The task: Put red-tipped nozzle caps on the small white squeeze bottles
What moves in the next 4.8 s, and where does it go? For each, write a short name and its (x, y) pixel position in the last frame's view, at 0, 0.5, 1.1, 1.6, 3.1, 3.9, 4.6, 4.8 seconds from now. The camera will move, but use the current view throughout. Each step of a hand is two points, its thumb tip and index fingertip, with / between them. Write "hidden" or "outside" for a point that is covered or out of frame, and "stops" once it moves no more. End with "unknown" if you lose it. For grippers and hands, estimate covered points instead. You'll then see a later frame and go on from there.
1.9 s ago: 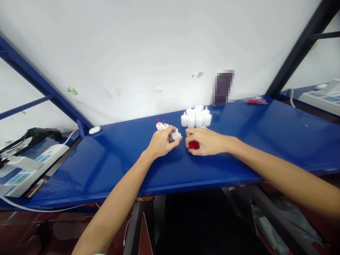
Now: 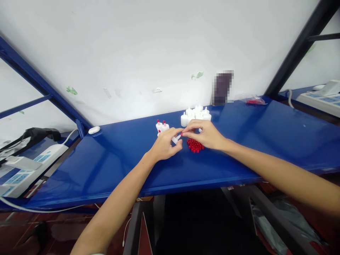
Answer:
white nozzle cap: (176, 139) (171, 142) (151, 129) (158, 129) hidden hidden hidden hidden
small red tip: (182, 134) (173, 138) (154, 125) (158, 124) hidden hidden hidden hidden
white nozzle cap: hidden hidden hidden (203, 128) (176, 135) (177, 136) (176, 138) (177, 141)
small red tip: hidden hidden hidden hidden hidden (185, 129) (181, 131) (178, 133)
left hand: (180, 141)/(185, 132) (180, 142)/(174, 142) (158, 124)/(155, 132) (162, 127)/(159, 128) (180, 137)/(179, 132) (182, 140)/(180, 137) (186, 142)/(177, 138) (187, 144)/(173, 138)
right hand: (183, 134)/(183, 135) (184, 133)/(189, 135) (187, 132)/(191, 137) (204, 118)/(207, 121) (193, 145)/(193, 148) (184, 129)/(185, 131) (183, 134)/(179, 134) (180, 144)/(175, 136)

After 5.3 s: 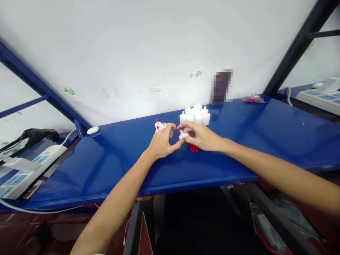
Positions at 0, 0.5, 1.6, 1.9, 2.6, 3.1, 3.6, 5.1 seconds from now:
white nozzle cap: (183, 135) (183, 141) (179, 143) (171, 140) (154, 129) stops
small red tip: (179, 128) (182, 134) (179, 139) (170, 136) (153, 126) stops
white nozzle cap: hidden hidden (205, 112) (203, 114) (190, 123) (177, 133) (176, 135) (178, 137)
left hand: (183, 141)/(176, 132) (182, 145)/(182, 136) (183, 147)/(180, 143) (174, 139)/(174, 131) (168, 138)/(163, 141) (180, 138)/(180, 131) (179, 138)/(178, 135) (181, 141)/(180, 138)
right hand: (184, 138)/(178, 131) (186, 145)/(183, 137) (202, 114)/(200, 109) (200, 115)/(198, 113) (190, 121)/(191, 121) (182, 132)/(183, 133) (189, 140)/(188, 142) (184, 130)/(186, 132)

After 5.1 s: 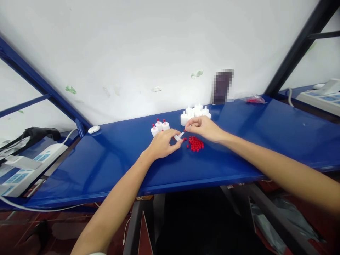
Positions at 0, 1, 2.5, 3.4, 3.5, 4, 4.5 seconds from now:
white nozzle cap: (178, 137) (182, 133) (161, 130) hidden hidden hidden hidden
small red tip: (185, 130) (181, 127) (160, 127) hidden hidden hidden hidden
left hand: (182, 141)/(181, 137) (184, 137)/(183, 135) (167, 130)/(167, 123) (174, 133)/(175, 134) (176, 135)/(176, 137) (178, 137)/(177, 142) (179, 136)/(171, 146)
right hand: (185, 130)/(187, 131) (183, 137)/(181, 130) (185, 140)/(183, 142) (198, 114)/(197, 115) (196, 113)/(195, 114) (194, 111)/(192, 113) (194, 112)/(192, 113)

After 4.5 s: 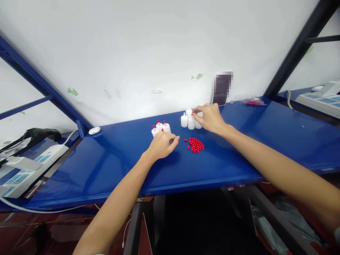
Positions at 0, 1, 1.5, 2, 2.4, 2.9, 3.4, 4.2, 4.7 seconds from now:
white nozzle cap: (199, 115) (178, 133) (181, 139) (181, 137) (156, 129) (157, 130) hidden hidden hidden
small red tip: (192, 113) (179, 125) (179, 132) (177, 131) (155, 124) hidden hidden hidden hidden
white nozzle cap: hidden hidden hidden hidden hidden (197, 118) (179, 130) (176, 131) (179, 133)
left hand: (179, 137)/(172, 147) (176, 134)/(177, 135) (181, 142)/(179, 132) (180, 137)/(181, 126) (162, 122)/(161, 122) (163, 126)/(164, 126) (176, 134)/(177, 126) (177, 135)/(178, 128) (182, 139)/(180, 130)
right hand: (194, 114)/(192, 115) (180, 131)/(177, 126) (184, 143)/(179, 135) (183, 139)/(174, 132) (184, 128)/(183, 128) (194, 120)/(193, 117) (183, 124)/(182, 126) (182, 131)/(183, 133) (180, 126)/(182, 126)

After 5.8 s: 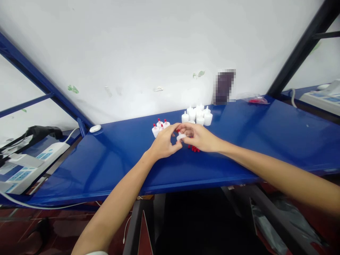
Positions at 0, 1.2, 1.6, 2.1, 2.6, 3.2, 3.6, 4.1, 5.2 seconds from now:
white nozzle cap: hidden hidden hidden (199, 118) (189, 125) (180, 133) (178, 136) (178, 135) (181, 136)
left hand: (179, 140)/(184, 125) (183, 135)/(188, 128) (181, 134)/(184, 131) (179, 137)/(177, 140) (179, 140)/(181, 135) (182, 137)/(181, 126) (182, 138)/(177, 139) (184, 138)/(180, 139) (187, 142)/(183, 137)
right hand: (183, 140)/(177, 133) (181, 133)/(177, 132) (183, 137)/(177, 126) (196, 121)/(194, 118) (192, 118)/(191, 118) (184, 131)/(185, 132) (189, 145)/(193, 143) (187, 137)/(190, 137) (186, 129)/(185, 133)

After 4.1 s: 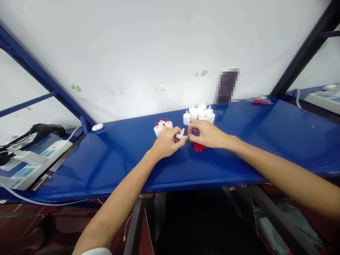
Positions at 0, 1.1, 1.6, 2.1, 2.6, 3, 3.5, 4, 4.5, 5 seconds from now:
white nozzle cap: (180, 135) (183, 136) (184, 134) (187, 139) (167, 128) hidden hidden hidden hidden hidden
small red tip: (189, 132) (187, 128) (184, 126) (186, 133) hidden hidden hidden hidden hidden hidden
white nozzle cap: hidden hidden hidden hidden (192, 126) (192, 126) (192, 126) (186, 134) (182, 144) (182, 144)
left hand: (186, 137)/(182, 138) (189, 142)/(184, 137) (187, 136)/(185, 135) (189, 137)/(184, 150) (182, 131)/(181, 126) (176, 130)/(173, 128) (175, 127)/(172, 126) (174, 125)/(173, 124) (174, 124)/(174, 122) (180, 134)/(178, 138)
right hand: (189, 136)/(192, 137) (188, 128)/(187, 132) (186, 138)/(183, 129) (184, 141)/(187, 137) (189, 130)/(186, 121) (197, 124)/(195, 121) (195, 126)/(192, 121) (192, 131)/(184, 131) (193, 132)/(182, 131) (195, 134)/(195, 137)

